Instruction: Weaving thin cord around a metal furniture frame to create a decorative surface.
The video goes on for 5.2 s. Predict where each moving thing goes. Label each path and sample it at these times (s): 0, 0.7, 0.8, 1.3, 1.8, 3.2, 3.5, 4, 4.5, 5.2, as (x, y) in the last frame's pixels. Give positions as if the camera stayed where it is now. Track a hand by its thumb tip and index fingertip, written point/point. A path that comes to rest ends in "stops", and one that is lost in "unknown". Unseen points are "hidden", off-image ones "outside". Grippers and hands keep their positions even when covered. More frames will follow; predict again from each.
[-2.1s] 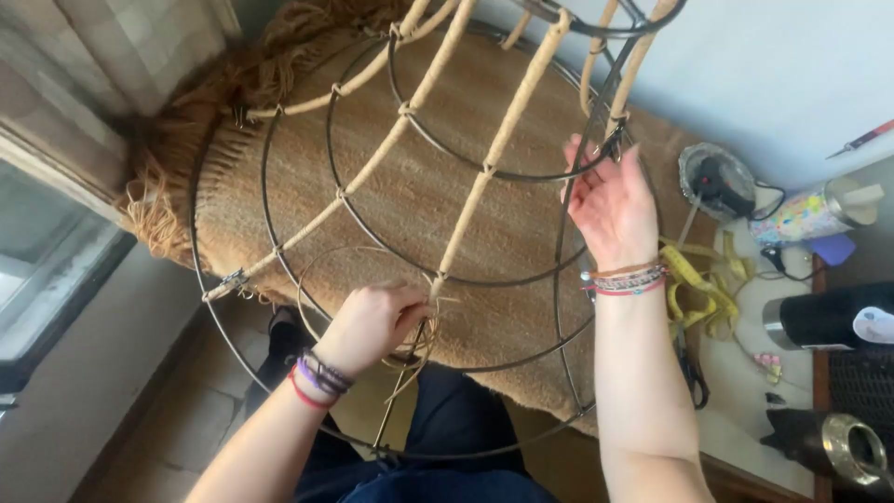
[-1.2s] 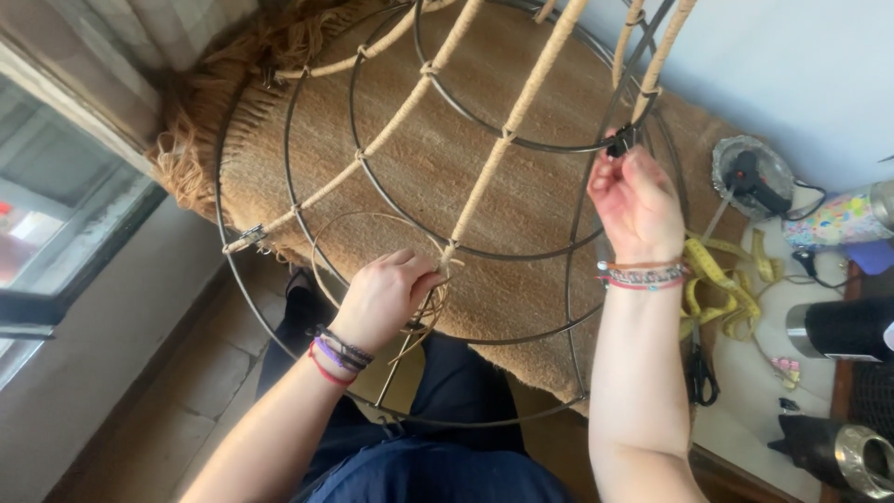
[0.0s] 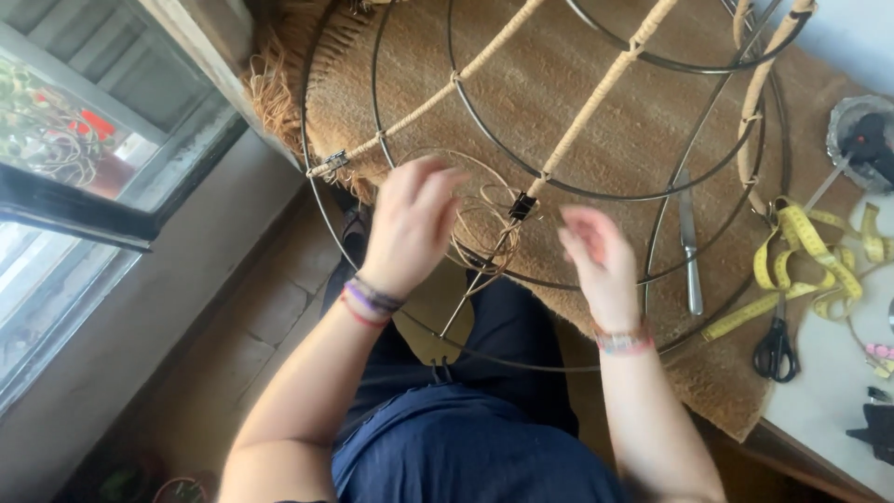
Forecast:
thin tan cord: (475, 217) (466, 238) (468, 238) (458, 261) (501, 289) (469, 279) (499, 296) (499, 294) (468, 277) (457, 298)
left hand: (458, 199)/(466, 176) (482, 314)/(490, 303) (485, 325)/(496, 311) (483, 325)/(496, 344) (309, 254)/(246, 221) (335, 251)/(312, 290) (311, 253)/(299, 251) (525, 339)/(507, 334) (293, 231)/(273, 269) (370, 251)/(368, 256)
right hand: (561, 230)/(564, 210) (497, 283)/(498, 282) (504, 281)/(503, 282) (510, 298)/(483, 289) (609, 254)/(600, 236) (598, 261)/(588, 250) (572, 244)/(563, 240) (552, 311)/(521, 311) (610, 253)/(606, 250) (570, 247)/(566, 243)

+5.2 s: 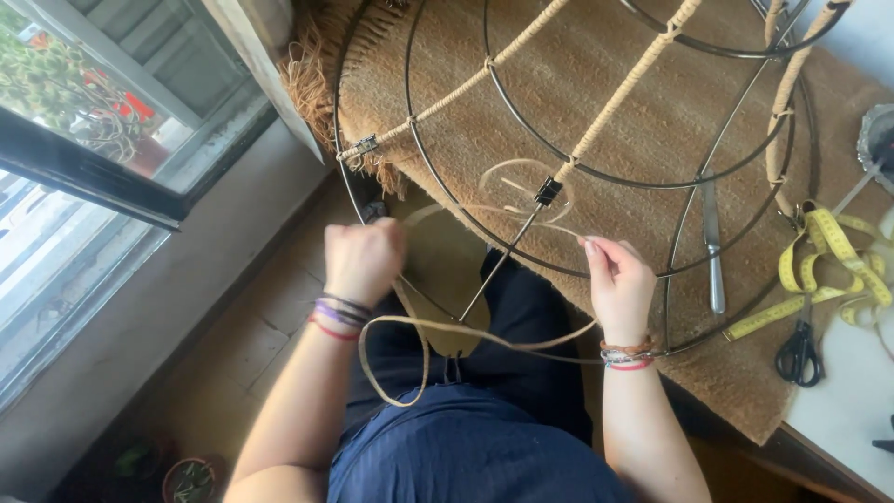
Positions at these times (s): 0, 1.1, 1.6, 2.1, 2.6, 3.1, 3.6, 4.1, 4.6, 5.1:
thin tan cord: (475, 286) (501, 280) (524, 286) (492, 262) (482, 286) (473, 294) (478, 295) (507, 266) (497, 282) (491, 304)
left hand: (391, 238)/(389, 243) (421, 229)/(393, 251) (470, 231)/(466, 232) (325, 158)/(324, 173) (497, 202)/(483, 204) (415, 193)/(423, 168) (582, 280)/(568, 275) (391, 193)/(365, 225) (496, 222)/(487, 171) (514, 260)/(518, 280)
right hand: (589, 242)/(585, 238) (644, 255)/(624, 243) (624, 251)/(607, 243) (629, 254)/(613, 244) (614, 272)/(616, 242) (576, 248)/(560, 232) (552, 284)/(544, 278) (636, 256)/(607, 266) (615, 236)/(615, 213) (499, 302)/(496, 280)

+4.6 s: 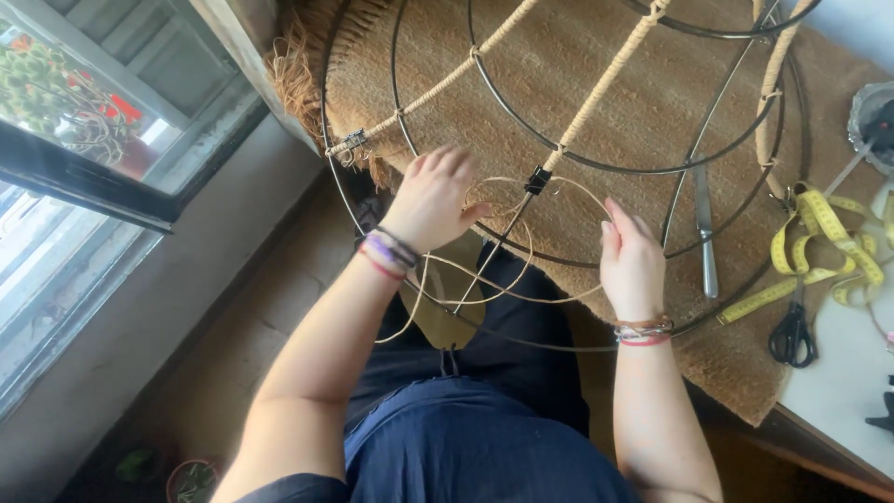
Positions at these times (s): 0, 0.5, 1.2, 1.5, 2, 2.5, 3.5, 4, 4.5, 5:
black binder clip: (538, 180) (538, 180) (538, 180) (538, 180) (538, 180) (538, 180) (538, 180) (538, 180) (535, 187) (654, 197)
thin tan cord: (492, 272) (485, 294) (528, 287) (538, 288) (531, 276) (534, 266) (515, 312) (498, 319) (500, 308) (507, 296)
left hand: (489, 212)/(478, 161) (507, 249)/(511, 269) (500, 274)/(496, 281) (493, 254)/(501, 230) (495, 247)/(513, 248) (532, 345)/(528, 340) (480, 334)/(488, 353) (363, 208)/(334, 175) (516, 191)/(512, 206) (520, 181)/(524, 200)
right hand: (608, 223)/(608, 200) (494, 292)/(490, 270) (555, 254)/(533, 249) (544, 258)/(541, 222) (518, 303)/(503, 303) (516, 300)/(497, 279) (514, 289)/(478, 273) (549, 278)/(537, 266) (548, 197)/(544, 176) (660, 208)/(645, 209)

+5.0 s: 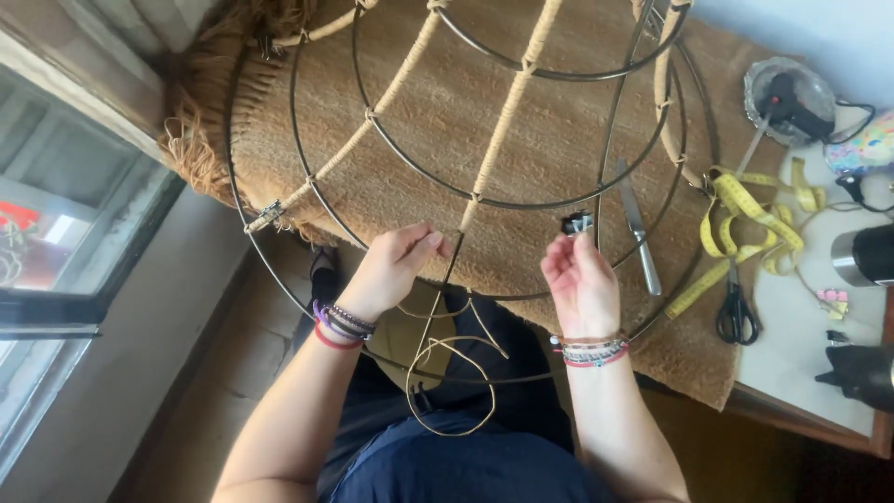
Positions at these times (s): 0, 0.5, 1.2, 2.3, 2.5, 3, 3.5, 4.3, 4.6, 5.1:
black binder clip: (576, 224) (620, 173) stops
thin tan cord: (450, 356) (467, 342) (418, 333) (413, 315) (398, 303) (397, 311) (426, 308) (409, 323) (430, 320) (451, 330)
left hand: (440, 237)/(449, 254) (434, 245)/(447, 257) (478, 310)/(474, 294) (299, 248)/(299, 260) (235, 245)/(238, 259) (174, 214)/(183, 221) (455, 250)/(459, 240) (443, 240)/(429, 249) (475, 334)/(457, 338) (369, 267)/(362, 268)
right hand: (583, 232)/(570, 235) (631, 180)/(615, 187) (523, 239)/(520, 240) (466, 247)/(448, 243) (473, 246)/(461, 241) (490, 235)/(501, 257) (492, 233)/(500, 253) (478, 220)/(486, 212) (469, 255)/(448, 251) (479, 243)/(468, 245)

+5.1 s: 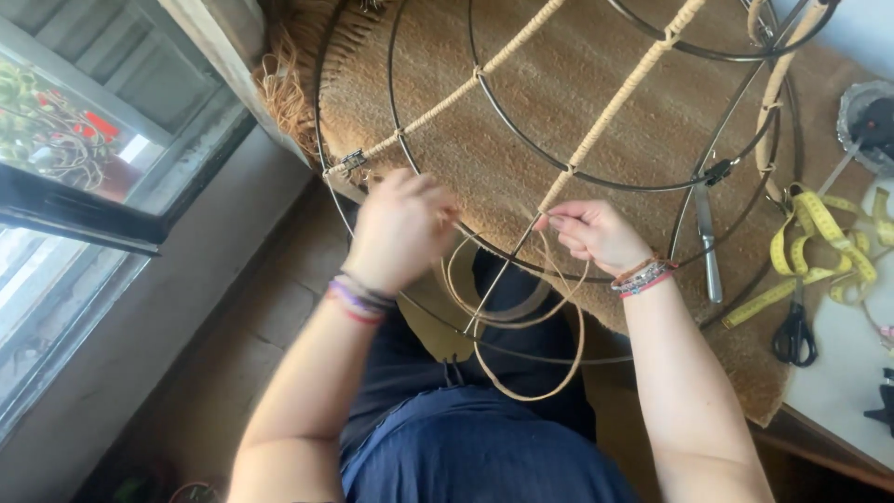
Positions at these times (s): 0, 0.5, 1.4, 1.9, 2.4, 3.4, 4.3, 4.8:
thin tan cord: (517, 300) (481, 276) (509, 293) (496, 252) (509, 275) (538, 276) (530, 291) (528, 281)
left hand: (449, 225)/(443, 224) (416, 170)/(410, 186) (569, 264)/(560, 261) (372, 239)/(347, 256) (503, 217)/(490, 224) (531, 231)/(520, 231) (455, 295)/(450, 271) (527, 205)/(518, 202)
right hand: (554, 220)/(543, 221) (551, 221)/(540, 219) (565, 244)/(550, 224) (577, 246)/(582, 265) (602, 249)/(604, 270) (565, 216)/(563, 215) (588, 257)/(583, 269) (601, 257)/(588, 264)

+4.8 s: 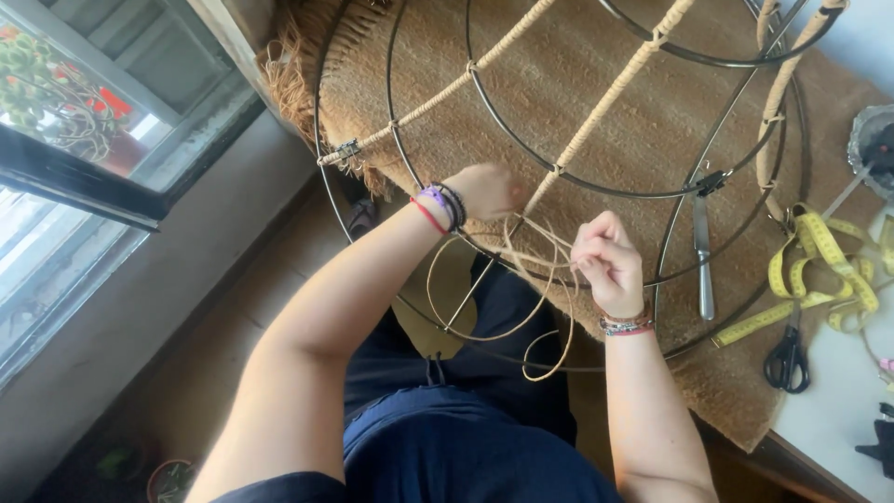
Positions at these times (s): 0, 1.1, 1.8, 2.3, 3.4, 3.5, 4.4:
thin tan cord: (510, 279) (496, 281) (522, 260) (486, 265) (505, 280) (520, 264) (496, 270)
left hand: (518, 205)/(510, 202) (427, 299)/(399, 249) (521, 244)/(522, 240) (386, 241)/(366, 255) (453, 296)/(410, 301) (467, 266)/(420, 262) (518, 237)/(506, 236)
right hand: (580, 257)/(568, 265) (572, 235)/(582, 271) (572, 233)/(557, 217) (555, 268)/(560, 277) (558, 244)/(567, 255) (560, 242)/(568, 254) (552, 226)/(558, 246)

